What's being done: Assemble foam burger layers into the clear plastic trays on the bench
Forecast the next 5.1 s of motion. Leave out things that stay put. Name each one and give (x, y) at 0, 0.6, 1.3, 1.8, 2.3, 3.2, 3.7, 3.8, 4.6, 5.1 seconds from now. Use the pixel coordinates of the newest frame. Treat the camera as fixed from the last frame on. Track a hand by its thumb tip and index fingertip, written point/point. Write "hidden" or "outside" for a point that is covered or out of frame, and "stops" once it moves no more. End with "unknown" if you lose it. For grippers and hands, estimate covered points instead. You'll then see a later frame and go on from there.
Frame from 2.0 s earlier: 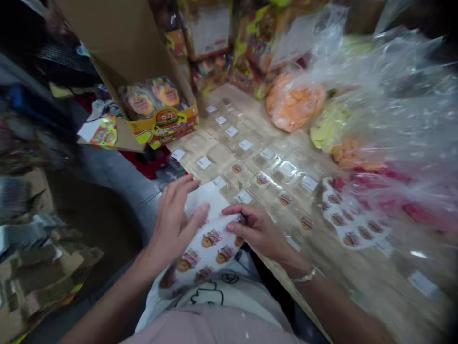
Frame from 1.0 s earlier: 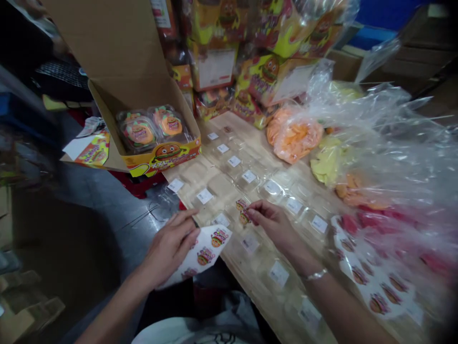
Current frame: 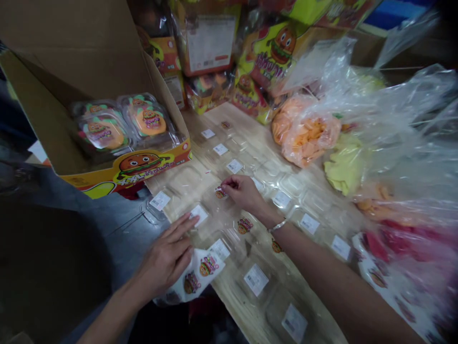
burger sticker sheet: (197, 274) (195, 276) (182, 308) outside outside outside (157, 246) (158, 239) (168, 227) (168, 227)
burger logo sticker: hidden hidden (214, 280) (208, 320) (203, 306) outside (198, 186) (198, 179) (195, 173) (196, 173)
left hand: (189, 251)/(190, 257) (188, 252)/(192, 255) (183, 274)/(185, 279) (189, 308)/(177, 330) (190, 306)/(196, 306) (192, 329)/outside (174, 219)/(164, 229) (176, 217)/(168, 225) (174, 212)/(169, 220) (174, 212)/(173, 218)
right hand: (222, 188)/(221, 189) (221, 191)/(221, 183) (208, 292)/(213, 278) (207, 312)/(202, 302) (200, 307)/(208, 298) outside (199, 184)/(203, 183) (197, 175)/(199, 175) (196, 169)/(194, 169) (197, 170)/(196, 165)

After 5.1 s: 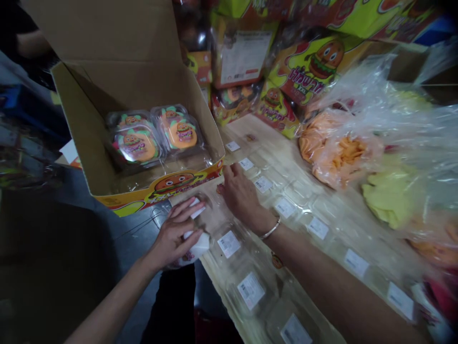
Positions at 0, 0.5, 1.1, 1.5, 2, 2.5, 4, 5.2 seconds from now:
burger sticker sheet: (190, 248) (178, 305) hidden hidden hidden hidden hidden hidden
left hand: (197, 231)/(195, 237) (203, 272)/(187, 288) unknown
right hand: (223, 185)/(221, 179) (222, 263)/(240, 279) unknown

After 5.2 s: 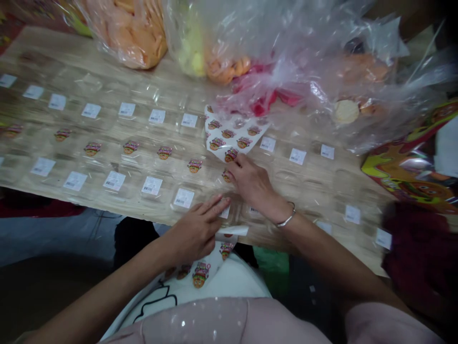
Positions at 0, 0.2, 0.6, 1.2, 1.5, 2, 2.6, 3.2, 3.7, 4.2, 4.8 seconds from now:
burger sticker sheet: (209, 260) (207, 266) (218, 273) (214, 278) (237, 261) (236, 256) (236, 255) (238, 274) (218, 315) (217, 308) (208, 289)
burger logo sticker: hidden hidden (242, 221) (266, 188) (274, 176) (264, 170) stops
burger logo sticker: hidden hidden hidden hidden hidden hidden hidden hidden hidden (226, 312) (220, 303)
left hand: (212, 234)/(220, 229) (211, 236)/(226, 228) (226, 248)/(223, 256) (233, 241)/(228, 248) (248, 231)/(252, 232) (250, 227)/(251, 228) (250, 227)/(250, 229) (238, 259)/(233, 259) (209, 304)/(213, 290) (184, 269)/(184, 258) (211, 282)/(211, 230)
right hand: (232, 170)/(229, 168) (229, 212)/(226, 200) (244, 231)/(235, 230) (283, 241)/(278, 243) (277, 171)/(275, 173) (266, 165)/(262, 168) (263, 167)/(257, 164) (272, 253)/(266, 246) (266, 289)/(261, 297) (272, 304)/(267, 316) (224, 315)/(218, 285)

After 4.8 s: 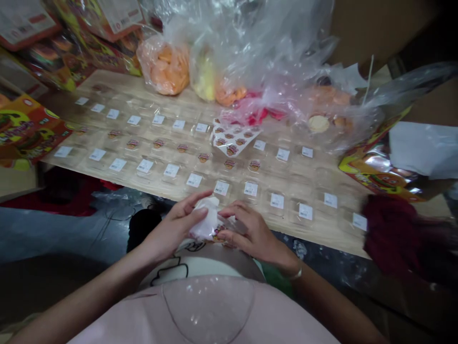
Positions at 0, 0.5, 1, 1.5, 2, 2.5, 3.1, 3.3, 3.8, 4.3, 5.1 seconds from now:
burger sticker sheet: (211, 222) (227, 214) (256, 249) (268, 242) (272, 240) (285, 235) (275, 222) (265, 223) (257, 236) (262, 231) (277, 241)
burger logo sticker: (218, 235) (234, 232) (292, 194) (283, 173) (282, 171) (278, 173) stops
left hand: (214, 211)/(214, 193) (230, 205)/(222, 181) (254, 214)/(244, 219) (265, 214)/(272, 216) (264, 213)/(270, 216) (274, 212)/(269, 218) (254, 223)/(254, 191) (245, 219)/(245, 198) (253, 220)/(246, 219) (267, 207)/(258, 213) (286, 223)/(287, 227)
right hand: (221, 235)/(218, 219) (237, 224)/(238, 223) (299, 190)/(300, 192) (284, 168)/(285, 168) (283, 168)/(284, 168) (284, 187)/(285, 182) (308, 232)/(346, 208) (297, 234)/(310, 207) (278, 234)/(276, 231) (289, 228)/(280, 222) (311, 174)/(304, 174)

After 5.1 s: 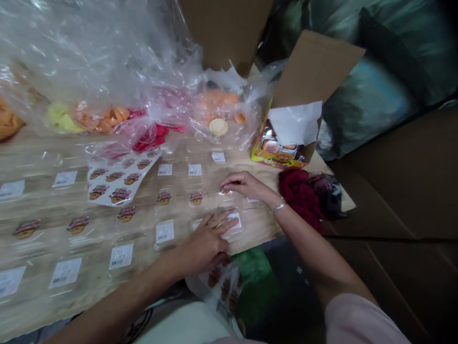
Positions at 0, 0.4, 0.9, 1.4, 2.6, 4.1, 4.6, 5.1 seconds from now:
burger sticker sheet: (218, 285) (222, 281) (222, 282) (222, 282) (195, 261) (192, 273) (156, 260) (162, 270)
pale round cracker: hidden hidden hidden hidden (214, 125) hidden outside (219, 189)
left hand: (222, 253)/(225, 255) (225, 252)/(224, 253) (225, 253)/(226, 252) (225, 252)/(226, 254) (202, 270)/(198, 266) (171, 246)/(162, 253) (138, 249)/(132, 236) (143, 248)/(136, 256)
right hand: (223, 190)/(219, 190) (222, 191)/(220, 193) (223, 190)/(220, 191) (223, 190)/(220, 191) (220, 128)/(219, 128) unknown

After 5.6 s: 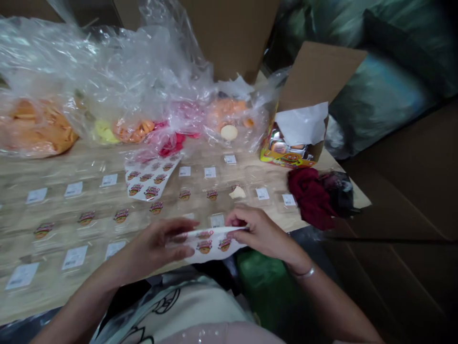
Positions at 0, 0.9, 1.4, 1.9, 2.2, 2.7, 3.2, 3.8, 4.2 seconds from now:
burger sticker sheet: (204, 245) (214, 273) (214, 279) (243, 245) (246, 240) (252, 237) (252, 238) (245, 240) (251, 240)
burger logo sticker: hidden hidden hidden (281, 180) (262, 164) (259, 167) (258, 166) (261, 167) (265, 167)
left hand: (197, 244)/(198, 235) (211, 256)/(207, 265) (225, 246)/(215, 255) (259, 219)/(265, 217) (258, 218)/(257, 221) (258, 219)/(257, 221) (258, 222)/(256, 222) (259, 220)/(259, 221) (258, 217)/(244, 227)
right hand: (227, 238)/(225, 234) (221, 251)/(226, 258) (243, 246)/(234, 246) (282, 177)/(278, 179) (259, 165)/(257, 169) (256, 166)/(255, 169) (254, 167)/(254, 170) (261, 171)/(256, 172) (270, 215)/(264, 209)

